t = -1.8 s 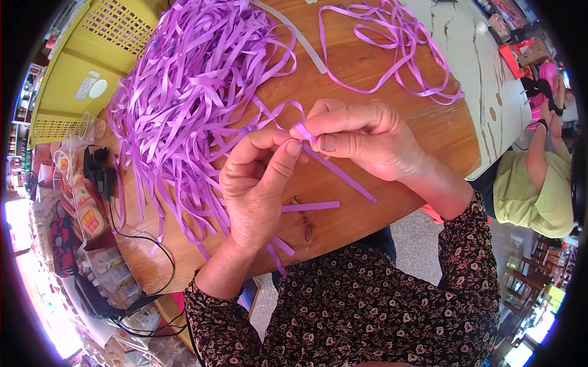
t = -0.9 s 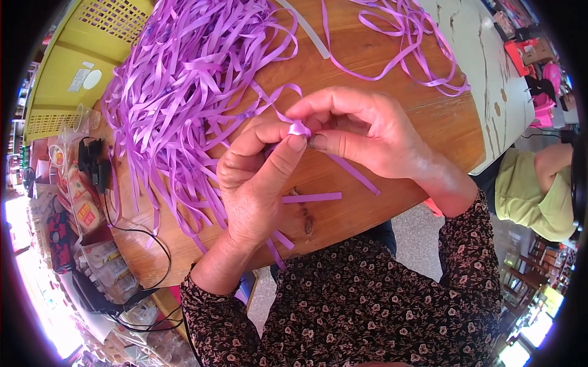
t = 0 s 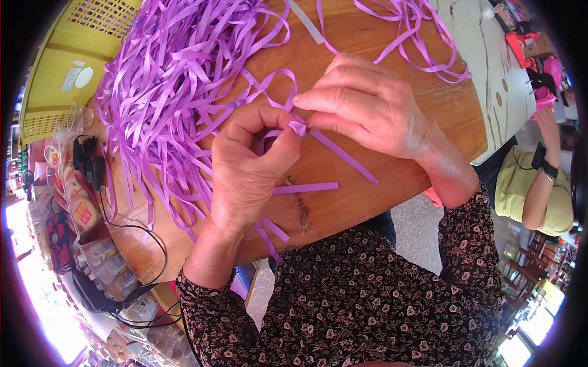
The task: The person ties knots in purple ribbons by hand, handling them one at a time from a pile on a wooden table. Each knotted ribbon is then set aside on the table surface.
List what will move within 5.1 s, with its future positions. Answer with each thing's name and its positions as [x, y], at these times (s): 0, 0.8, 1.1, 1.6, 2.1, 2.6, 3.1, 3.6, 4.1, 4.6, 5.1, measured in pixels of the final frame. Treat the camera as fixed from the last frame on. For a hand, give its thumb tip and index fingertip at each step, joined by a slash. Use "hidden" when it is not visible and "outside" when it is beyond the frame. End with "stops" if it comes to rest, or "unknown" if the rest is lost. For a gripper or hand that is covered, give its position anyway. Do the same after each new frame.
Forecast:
purple ribbon: [298, 128] [296, 119] [297, 122] [288, 113] [297, 126] [290, 120] [302, 122] [297, 118] [311, 123] [312, 114] [308, 113]
left hand: [296, 127]/[296, 124] [295, 126]/[288, 117] [290, 133]/[286, 120] [280, 119]/[285, 110] [292, 136]/[291, 124] [281, 128]/[286, 121] [298, 136]/[296, 122] [293, 130]/[291, 119] [305, 136]/[304, 120] [299, 133]/[294, 119] [290, 132]/[285, 122]
right hand: [316, 126]/[304, 101] [311, 114]/[316, 109] [309, 116]/[307, 111] [316, 111]/[308, 93] [307, 118]/[303, 114] [317, 120]/[306, 115] [320, 125]/[319, 117] [318, 121]/[312, 113] [333, 112]/[328, 111] [344, 99]/[335, 94] [346, 92]/[334, 84]

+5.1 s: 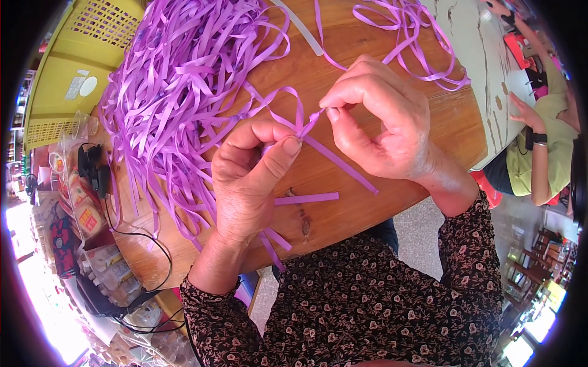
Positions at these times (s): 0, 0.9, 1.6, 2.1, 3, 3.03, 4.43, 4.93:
purple ribbon: [308, 127] [302, 124] [349, 64] [340, 81] [285, 135] [284, 134] [332, 51] [332, 151]
left hand: [291, 146]/[286, 136] [282, 139]/[280, 132] [259, 120]/[257, 111] [244, 128]/[232, 93] [283, 143]/[279, 124] [284, 144]/[281, 127] [98, 164]/[101, 152] [133, 147]/[134, 130]
right hand: [344, 105]/[332, 99] [337, 122]/[332, 108] [489, 16]/[481, 4] [462, 13]/outside [301, 141]/[293, 119] [302, 140]/[294, 120] [524, 73]/[519, 59] [470, 36]/[459, 9]

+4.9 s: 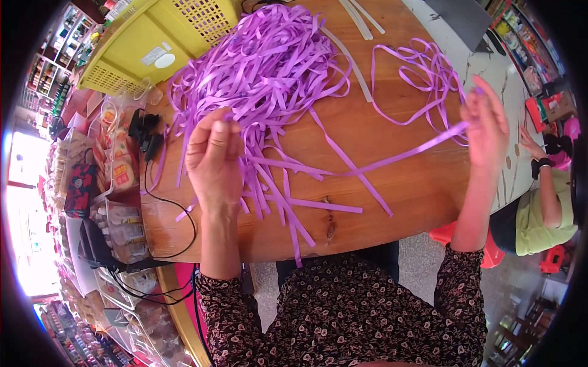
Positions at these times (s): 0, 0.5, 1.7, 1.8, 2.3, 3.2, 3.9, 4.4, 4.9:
purple ribbon: [367, 169] [318, 175] [326, 187] [327, 185] [316, 191] [317, 193] [322, 194] [325, 195] [325, 190]
left hand: [218, 122]/[222, 111] [293, 151]/[291, 132] [316, 176]/[314, 177] [314, 174]/[313, 173] [298, 161]/[297, 153] [311, 167]/[308, 159] [313, 174]/[307, 169] [319, 176]/[313, 169] [314, 168]/[310, 162]
right hand: [482, 101]/[478, 78] [329, 152]/[320, 123] [329, 179]/[326, 170] [327, 174]/[323, 164] [335, 160]/[323, 137] [331, 167]/[330, 156] [334, 171]/[328, 163] [332, 175]/[332, 165] [335, 170]/[330, 161]

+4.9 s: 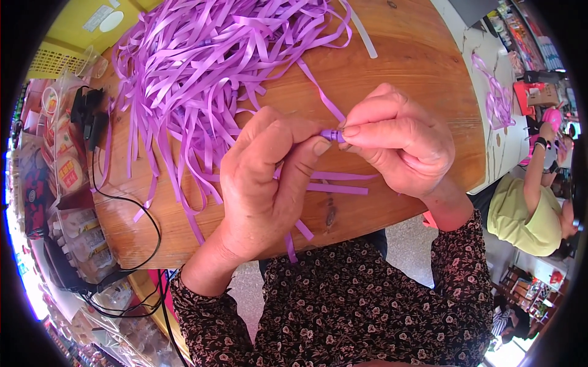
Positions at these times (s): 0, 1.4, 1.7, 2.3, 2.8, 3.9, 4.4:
purple ribbon: [338, 176] [337, 174] [340, 181] [346, 200] [354, 199] [350, 186] [354, 189]
left hand: [318, 142]/[315, 135] [309, 170]/[323, 146] [320, 162]/[327, 150] [326, 144]/[340, 146] [337, 152]/[344, 146] [319, 183]/[325, 154] [322, 193]/[335, 160]
right hand: [350, 146]/[350, 135] [349, 161]/[349, 148] [350, 160]/[350, 146] [355, 149]/[344, 124] [363, 147]/[359, 130] [355, 165]/[355, 150] [352, 184]/[359, 163]

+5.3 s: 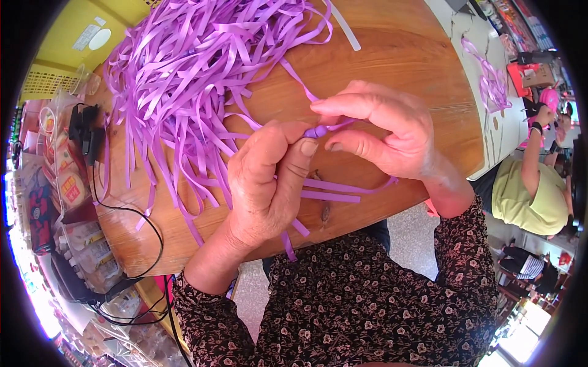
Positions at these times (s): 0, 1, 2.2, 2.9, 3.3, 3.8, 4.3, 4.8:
purple ribbon: [349, 189] [345, 191] [362, 202] [412, 120] [429, 82] [442, 42] stops
purple ribbon: [308, 93] [308, 93] [308, 93] [308, 93] [308, 93] [324, 108] [379, 105] [318, 71]
left hand: [307, 141]/[307, 131] [316, 168]/[322, 148] [304, 136]/[306, 125] [287, 133]/[281, 105] [270, 119]/[269, 101] [273, 115]/[277, 94] [311, 127]/[310, 107] [224, 96]/[224, 84]
right hand: [331, 151]/[317, 109] [342, 164]/[341, 145] [346, 129]/[341, 129] [493, 24]/[486, 17] [422, 39]/[423, 24] [331, 115]/[341, 108] [489, 110]/[484, 102] [421, 74]/[413, 69]

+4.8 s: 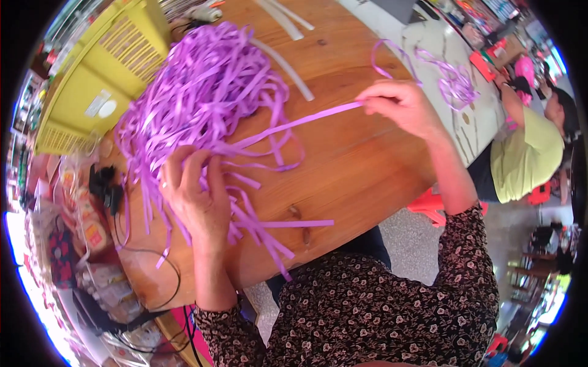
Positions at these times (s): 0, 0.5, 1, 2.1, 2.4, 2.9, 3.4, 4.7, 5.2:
purple ribbon: [276, 130] [283, 136] [281, 134] [280, 153] [272, 158] [287, 142] [287, 152] [294, 155] [301, 151]
left hand: [215, 159]/[213, 151] [280, 157]/[288, 149] [283, 159]/[280, 138] [274, 163]/[274, 160] [267, 161]/[264, 151] [288, 155]/[286, 142] [283, 158]/[285, 151] [293, 162]/[290, 156] [298, 163]/[297, 152]
right hand: [366, 105]/[358, 103] [303, 141]/[295, 130] [298, 164]/[295, 154] [305, 160]/[303, 152] [295, 173]/[278, 164] [301, 151]/[289, 141] [301, 159]/[288, 145] [305, 155]/[305, 152] [308, 148]/[306, 146]

